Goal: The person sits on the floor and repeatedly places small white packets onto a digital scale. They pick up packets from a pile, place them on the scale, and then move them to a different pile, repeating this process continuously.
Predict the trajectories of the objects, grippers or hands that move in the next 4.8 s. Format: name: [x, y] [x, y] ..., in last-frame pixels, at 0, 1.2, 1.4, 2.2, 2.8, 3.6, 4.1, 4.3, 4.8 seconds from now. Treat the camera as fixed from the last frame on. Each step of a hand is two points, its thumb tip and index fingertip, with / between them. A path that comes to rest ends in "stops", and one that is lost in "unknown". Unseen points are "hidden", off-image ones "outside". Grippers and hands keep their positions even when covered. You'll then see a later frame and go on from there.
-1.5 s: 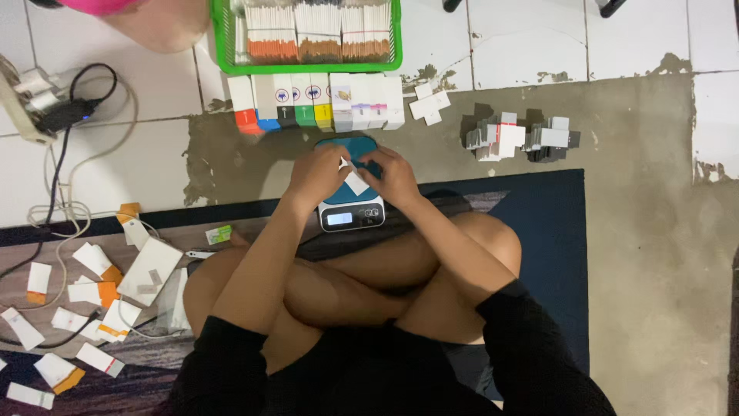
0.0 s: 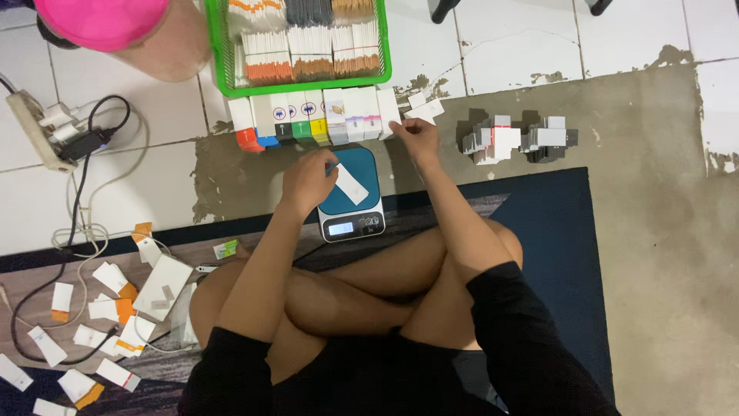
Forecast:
small stack of white packets: [351, 185] [351, 185] [351, 185] [351, 185] [351, 185] [349, 193] [342, 212] [345, 195] [342, 190]
flat white packet: [388, 112] [345, 146] [348, 151] [353, 157] [395, 112] [386, 113] hidden hidden hidden
left hand: [335, 168]/[333, 161] [345, 145]/[350, 147] [348, 149]/[350, 155] [350, 151]/[353, 162] [340, 161]/[338, 152] [337, 212]/[345, 179] [338, 222]/[334, 204] [334, 199]/[333, 197] [330, 195]/[325, 192]
right hand: [391, 123]/[400, 128] [359, 158]/[356, 161] [354, 157]/[359, 152] [366, 155]/[364, 151] [405, 123]/[404, 121] [392, 135]/[390, 131] [350, 215]/[348, 208] [357, 196]/[353, 192] [357, 189]/[353, 184]

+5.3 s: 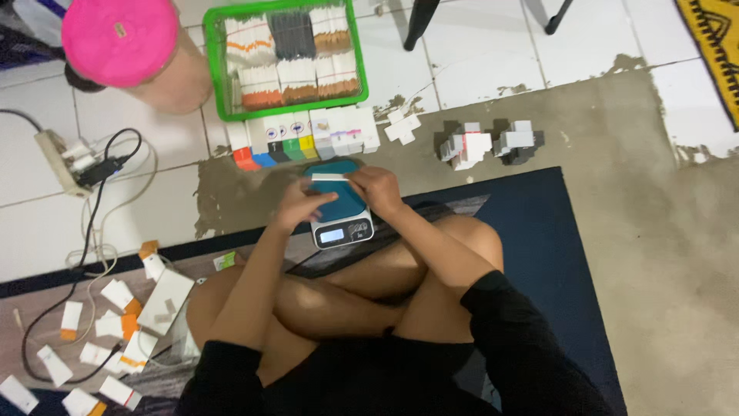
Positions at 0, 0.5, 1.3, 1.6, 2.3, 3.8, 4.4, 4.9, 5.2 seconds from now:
small stack of white packets: [329, 178] [335, 181] [402, 120] [402, 126] [392, 121] stops
left hand: [337, 195]/[310, 182] [337, 179]/[336, 183] [330, 160]/[325, 145] [328, 160]/[324, 145] [323, 161]/[321, 155] [315, 154]/[313, 151] stops
right hand: [349, 178]/[346, 179] [351, 182]/[352, 179] [416, 130]/[416, 132] [413, 135]/[417, 137] [369, 133]/[373, 128] [346, 176]/[346, 171] [357, 153]/[358, 155] [404, 122]/[407, 118] [370, 127]/[380, 130]

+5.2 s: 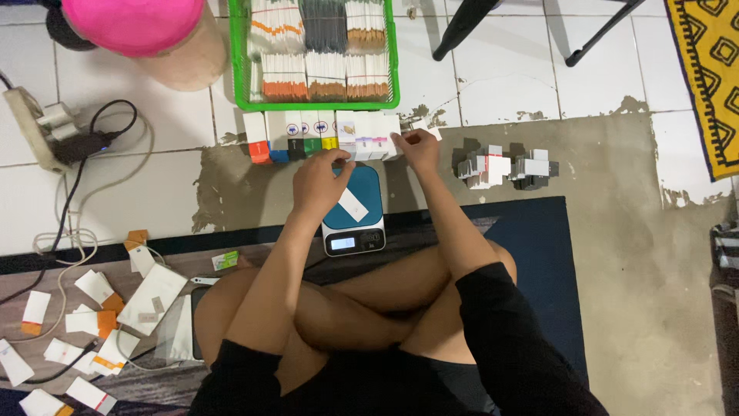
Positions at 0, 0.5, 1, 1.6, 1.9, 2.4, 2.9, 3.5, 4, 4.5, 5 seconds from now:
flat white packet: [391, 132] [395, 133] [402, 131] [400, 132] [371, 165] [394, 191] hidden hidden hidden hidden hidden
flat white packet: hidden hidden hidden hidden hidden hidden [396, 134] [396, 132] [408, 131] [411, 132] [349, 198]
right hand: [395, 135]/[404, 139] [399, 133]/[405, 139] [407, 131]/[408, 136] [409, 132]/[408, 133] [378, 162]/[377, 170] [389, 160]/[390, 159] [399, 134]/[405, 137] [402, 135]/[405, 137] [409, 131]/[410, 140] [411, 134]/[414, 147] [353, 196]/[362, 189]

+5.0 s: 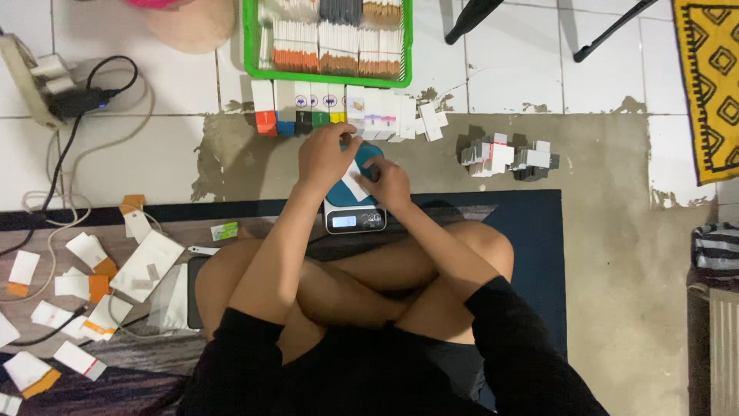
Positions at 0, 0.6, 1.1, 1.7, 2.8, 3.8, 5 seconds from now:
flat white packet: [408, 117] [408, 112] [405, 113] [378, 138] [376, 155] [400, 116] [405, 116]
left hand: [359, 139]/[355, 134] [360, 136]/[354, 130] [359, 137]/[353, 131] [378, 137]/[368, 136] [381, 148]/[370, 167] [350, 152]/[341, 150] [348, 177]/[350, 171]
right hand: [357, 175]/[367, 169] [407, 121]/[414, 126] [405, 118]/[412, 124] [383, 146]/[383, 155] [385, 149]/[380, 156] [403, 113]/[412, 104] [371, 185]/[369, 177]

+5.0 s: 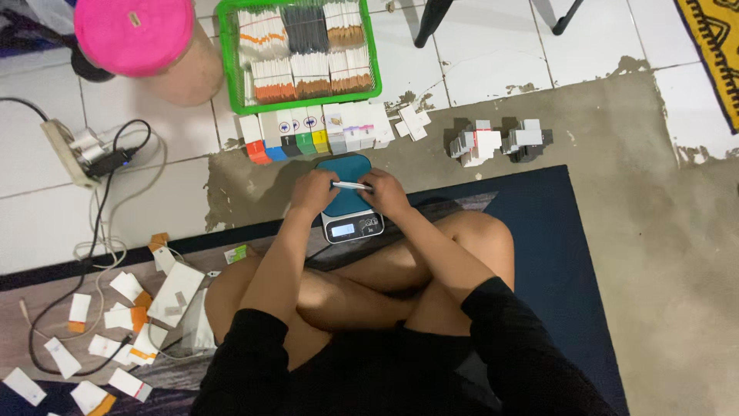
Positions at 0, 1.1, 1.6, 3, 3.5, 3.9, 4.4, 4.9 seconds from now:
small stack of white packets: [351, 186] [350, 186] [350, 173] [413, 113] [404, 119] stops
small stack of white packets: hidden hidden hidden hidden hidden hidden [378, 117] [364, 146]
left hand: [336, 187]/[338, 181] [338, 183]/[339, 183] [348, 168]/[345, 172] [342, 136]/[340, 127] [338, 133]/[337, 127] [337, 135]/[338, 131] [333, 134]/[336, 131] [328, 130]/[331, 127]
right hand: [361, 191]/[358, 184] [362, 186]/[359, 182] [365, 175]/[361, 172] [427, 110]/[431, 103] [407, 104]/[405, 98] [384, 125]/[390, 124] [388, 121]/[390, 118] [371, 151]/[372, 151]

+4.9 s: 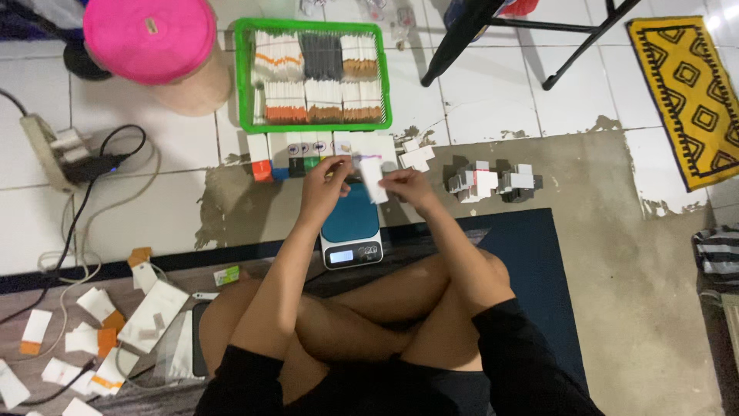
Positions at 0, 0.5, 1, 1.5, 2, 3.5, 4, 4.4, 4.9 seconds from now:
small stack of white packets: [373, 179] [348, 216] [347, 216] [347, 217] [347, 217] [345, 218] [337, 223] [352, 223] [358, 219]
left hand: [349, 164]/[349, 160] [342, 164]/[345, 159] [344, 166]/[346, 161] [343, 165]/[345, 160] [345, 165]/[346, 159] [354, 174]/[350, 177] [353, 174]/[347, 177] [344, 225]/[348, 210] [340, 220]/[340, 213]
right hand: [381, 185]/[381, 184] [369, 199]/[369, 195] [352, 211]/[353, 203] [413, 151]/[414, 152] [393, 156]/[397, 161] [346, 216]/[350, 205] [334, 252]/[338, 218] [351, 223]/[349, 220] [360, 220]/[358, 215]

